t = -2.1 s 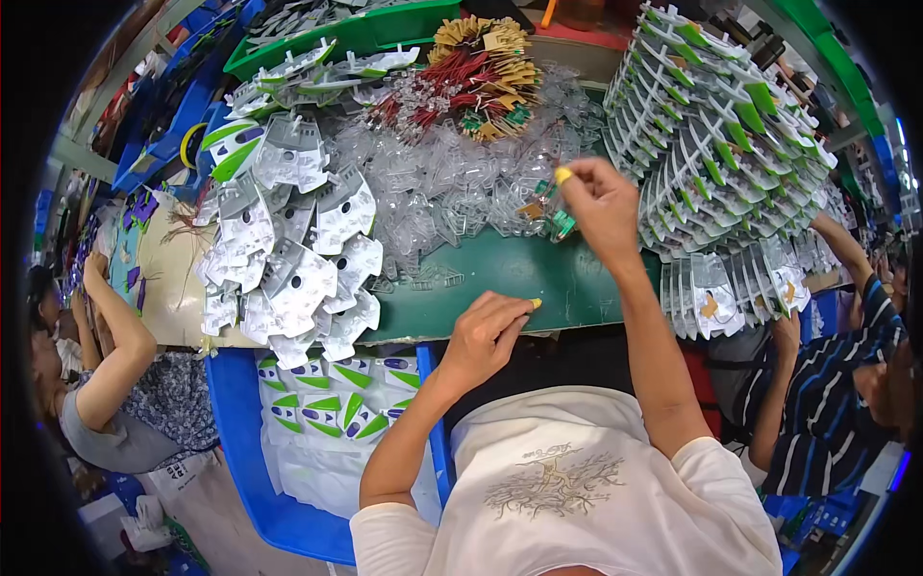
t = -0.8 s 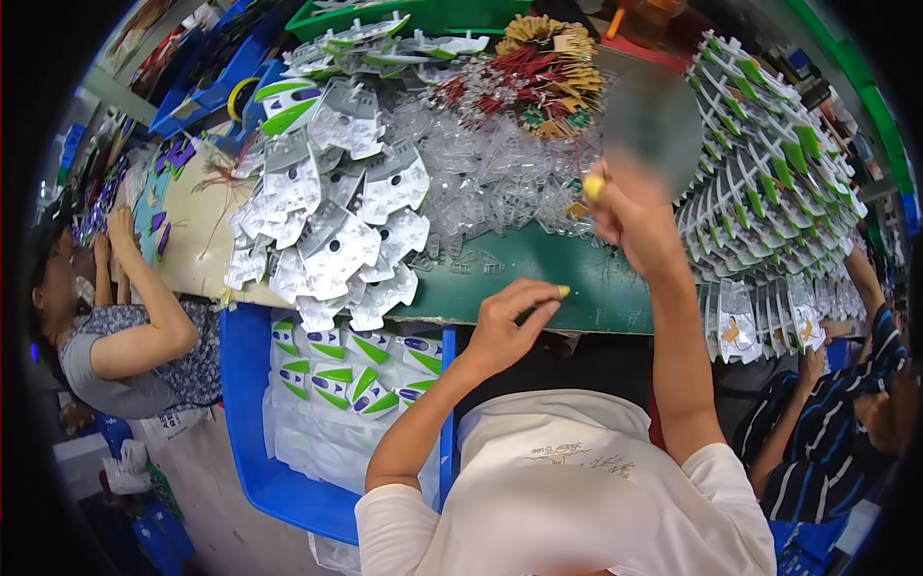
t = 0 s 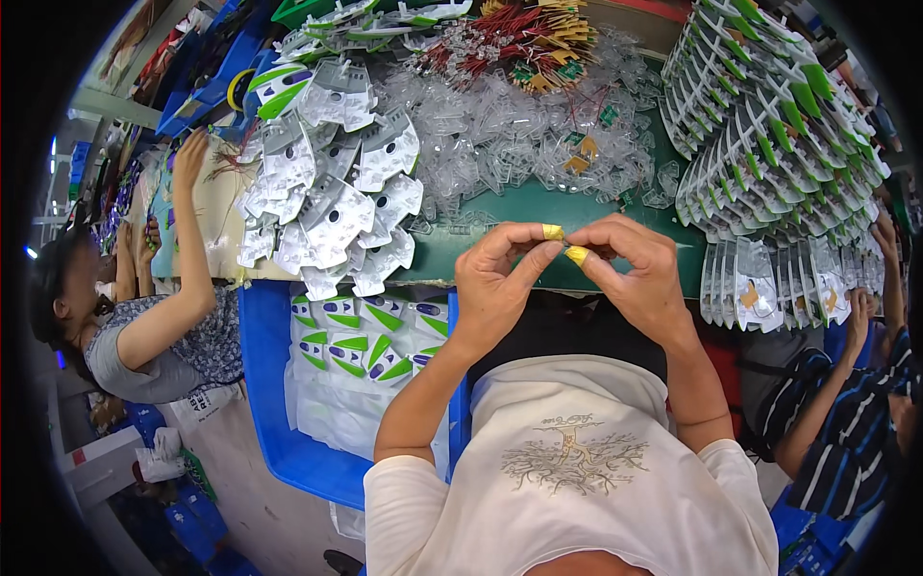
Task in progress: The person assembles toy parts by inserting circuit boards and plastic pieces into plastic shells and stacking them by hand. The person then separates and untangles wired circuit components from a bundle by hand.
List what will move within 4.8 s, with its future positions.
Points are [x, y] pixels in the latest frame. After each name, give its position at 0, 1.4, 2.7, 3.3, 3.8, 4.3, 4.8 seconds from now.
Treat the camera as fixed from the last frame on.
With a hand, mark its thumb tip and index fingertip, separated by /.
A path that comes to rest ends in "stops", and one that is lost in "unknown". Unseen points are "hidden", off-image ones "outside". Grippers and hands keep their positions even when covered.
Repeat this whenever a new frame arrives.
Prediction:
white plastic toy shell: [337, 216] [337, 212] [552, 264] [558, 264] [546, 283] stops
clear plastic insert: hidden hidden [490, 203] [513, 224] [511, 247] [549, 249] [548, 247]
left hand: [554, 250]/[551, 231] [356, 250]/[347, 220] [540, 240]/[537, 224] [511, 257]/[512, 234] [488, 274]/[496, 249] [531, 282]/[542, 265] [536, 278]/[544, 240]
right hand: [582, 253]/[576, 236] [572, 258]/[568, 249] [577, 238]/[564, 230] [589, 250]/[575, 242] [582, 264]/[562, 258] [577, 272]/[570, 266] [577, 294]/[578, 270]

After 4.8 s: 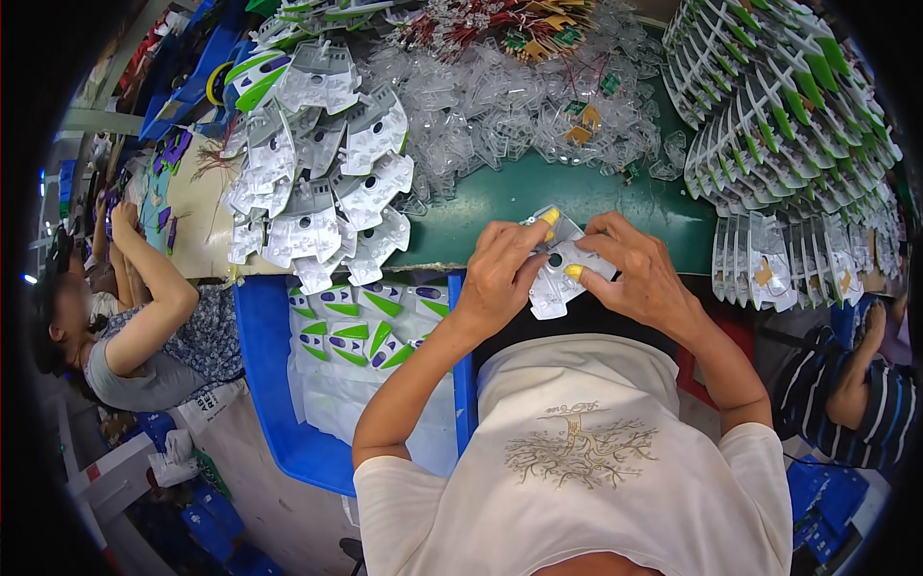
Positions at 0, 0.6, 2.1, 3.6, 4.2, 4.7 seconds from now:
white plastic toy shell: [558, 266] [561, 268] [780, 263] stops
circuit board with red wires: hidden [589, 281] [774, 284] stops
circuit board with red wires: hidden hidden [630, 172] [628, 258] [626, 248] [611, 233]
left hand: [540, 258]/[547, 217] [543, 260]/[563, 202] [562, 244]/[571, 222] [533, 200]/[536, 182] [532, 202]/[536, 193] [528, 214]/[523, 196]
right hand: [583, 273]/[584, 247] [602, 288]/[587, 273] [787, 315]/[802, 312] [628, 230]/[624, 222] [621, 225]/[615, 216] [588, 167]/[581, 154]

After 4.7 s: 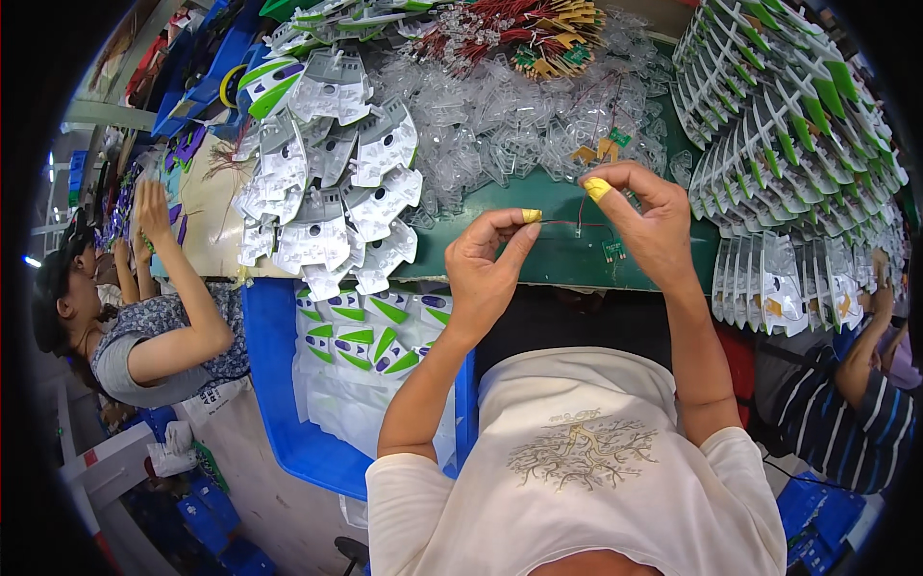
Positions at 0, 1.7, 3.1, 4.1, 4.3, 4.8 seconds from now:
circuit board with red wires: [613, 252] [557, 297] hidden hidden hidden hidden
clear plastic insert: hidden hidden hidden [500, 241] [496, 241] [559, 245]
left hand: [533, 231]/[528, 213] [537, 275]/[547, 249] [563, 308]/[558, 282] [478, 231]/[487, 213] [502, 244]/[490, 228] [536, 281]/[552, 261]
right hand: [592, 187]/[587, 174] [551, 280]/[544, 273] [582, 273]/[576, 258] [593, 274]/[578, 261] stops

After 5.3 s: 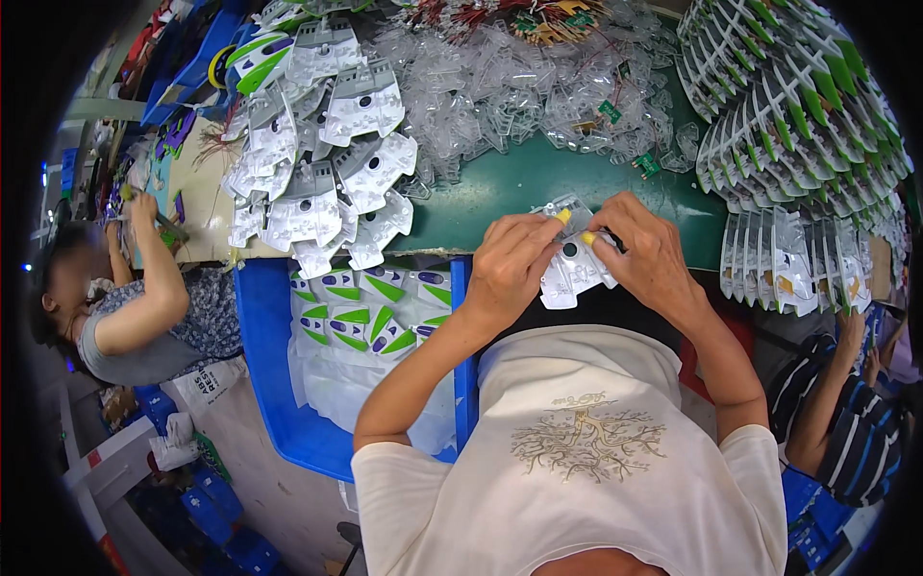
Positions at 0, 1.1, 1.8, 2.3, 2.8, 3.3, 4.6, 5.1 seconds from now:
white plastic toy shell: [571, 255] [582, 250] [789, 278] [806, 262] stops
circuit board with red wires: hidden [625, 273] [786, 302] [799, 271] stops
circuit board with red wires: [648, 164] [648, 164] [648, 164] [648, 164] [637, 167] [637, 250] [572, 248] [624, 230]
left hand: [555, 252]/[562, 226] [558, 246]/[582, 188] [570, 242]/[577, 213] [567, 244]/[577, 219] [569, 247]/[578, 229] [573, 207]/[577, 181] [554, 229]/[559, 207] [363, 125]/[365, 111]
right hand: [596, 241]/[600, 228] [621, 277]/[618, 261] [811, 324]/[821, 313] [807, 323]/[822, 319] [643, 104]/[645, 100] [650, 210]/[651, 204] [575, 234]/[570, 228] [627, 238]/[625, 229]

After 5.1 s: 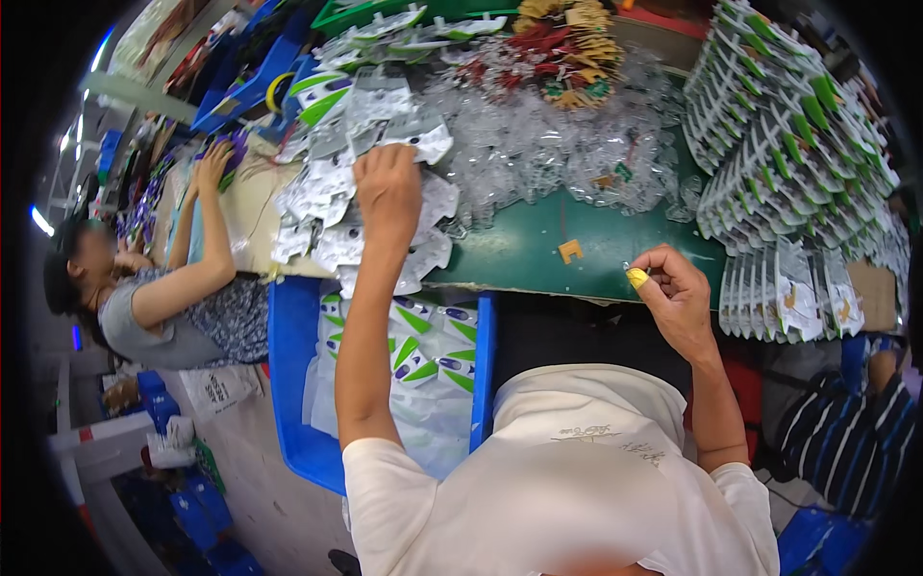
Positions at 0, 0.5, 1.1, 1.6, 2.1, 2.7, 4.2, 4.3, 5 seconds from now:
white plastic toy shell: [408, 138] [620, 291] [615, 305] [624, 312] [626, 309] [630, 304] [771, 327] [794, 305] [810, 288]
circuit board with red wires: [635, 274] hidden hidden hidden hidden hidden [759, 346] [785, 317] [802, 294]
clear plastic insert: hidden hidden [674, 240] [647, 256] [628, 270] [631, 266] hidden hidden hidden
left hand: [414, 166]/[416, 154] [601, 332]/[611, 312] [658, 241]/[665, 232] [637, 250]/[645, 239] [600, 303]/[619, 286] [611, 296]/[629, 267] [618, 308]/[633, 279] [625, 319]/[641, 293] [600, 341]/[610, 319]
right hand: [637, 280]/[634, 272] [652, 293]/[655, 283] [638, 304]/[629, 288] [646, 314]/[635, 295] [646, 305]/[638, 292] [650, 312]/[652, 293] [806, 360]/[817, 350] [824, 344]/[831, 335] [598, 234]/[608, 215]

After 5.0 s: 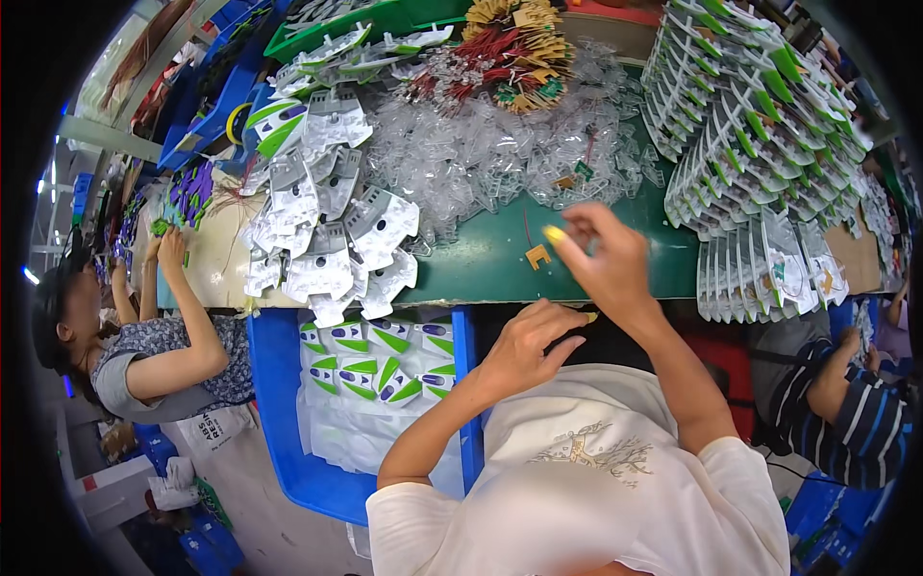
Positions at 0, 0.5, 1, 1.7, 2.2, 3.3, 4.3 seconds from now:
white plastic toy shell: [381, 226] [381, 226] [381, 226] [381, 226] [384, 216] [555, 278] [568, 295]
circuit board with red wires: [538, 256] [587, 311] [597, 296] [580, 309] [573, 291] hidden hidden
clear plastic insert: hidden hidden hidden hidden hidden [520, 192] [556, 258]
left hand: [577, 344]/[584, 320] [522, 278]/[522, 252] [563, 273]/[562, 254] [565, 303]/[570, 286] [409, 238]/[396, 214] [526, 223]/[526, 203] [525, 292]/[532, 272]
right hand: [562, 237]/[570, 217] [589, 256]/[581, 242] [595, 297]/[592, 275] [578, 310]/[571, 298] [574, 294]/[572, 286] [582, 279]/[577, 271] [595, 286]/[578, 273]

